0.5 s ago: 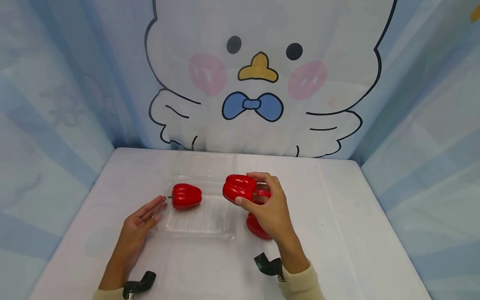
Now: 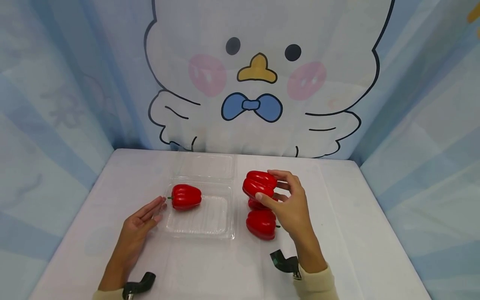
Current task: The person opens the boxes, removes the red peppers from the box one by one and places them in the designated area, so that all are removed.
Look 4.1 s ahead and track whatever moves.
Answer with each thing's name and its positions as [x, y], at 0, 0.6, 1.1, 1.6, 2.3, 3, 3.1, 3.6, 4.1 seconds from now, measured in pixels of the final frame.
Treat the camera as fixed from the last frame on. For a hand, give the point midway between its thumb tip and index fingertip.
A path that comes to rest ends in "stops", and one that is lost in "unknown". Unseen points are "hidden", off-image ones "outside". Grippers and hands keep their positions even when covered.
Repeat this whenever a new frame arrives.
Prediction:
red bell pepper: [259, 185] [282, 185] [298, 188] [310, 192] [311, 198] [308, 200] stops
right hand: [265, 183] [288, 182] [304, 184] [316, 187] [316, 191] [312, 193] [312, 193] [315, 193] [309, 180]

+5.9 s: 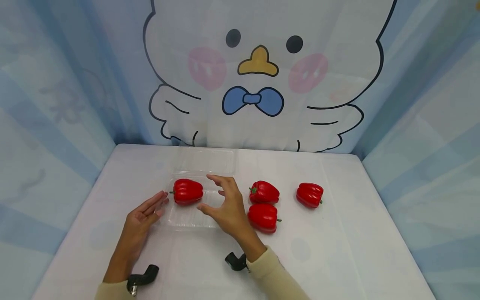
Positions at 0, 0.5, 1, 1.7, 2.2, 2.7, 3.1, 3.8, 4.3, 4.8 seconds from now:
red bell pepper: [187, 192] [187, 192] [187, 191] [183, 194] [185, 196] [192, 195] [199, 197] [221, 195] [253, 188] [281, 186]
right hand: [204, 189] [194, 191] [187, 191] [185, 194] [187, 195] [195, 194] [203, 196] [225, 196] [259, 189] [286, 187]

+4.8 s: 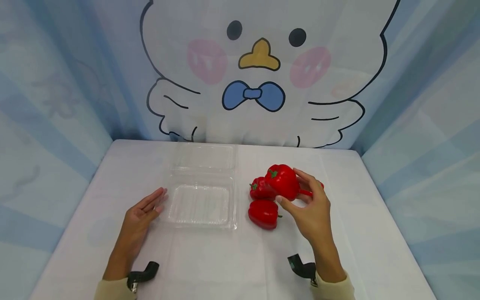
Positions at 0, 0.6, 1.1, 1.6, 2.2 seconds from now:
red bell pepper: [282, 182] [305, 190] [314, 198] [317, 208] [315, 212]
right hand: [287, 183] [310, 190] [318, 198] [321, 206] [318, 212]

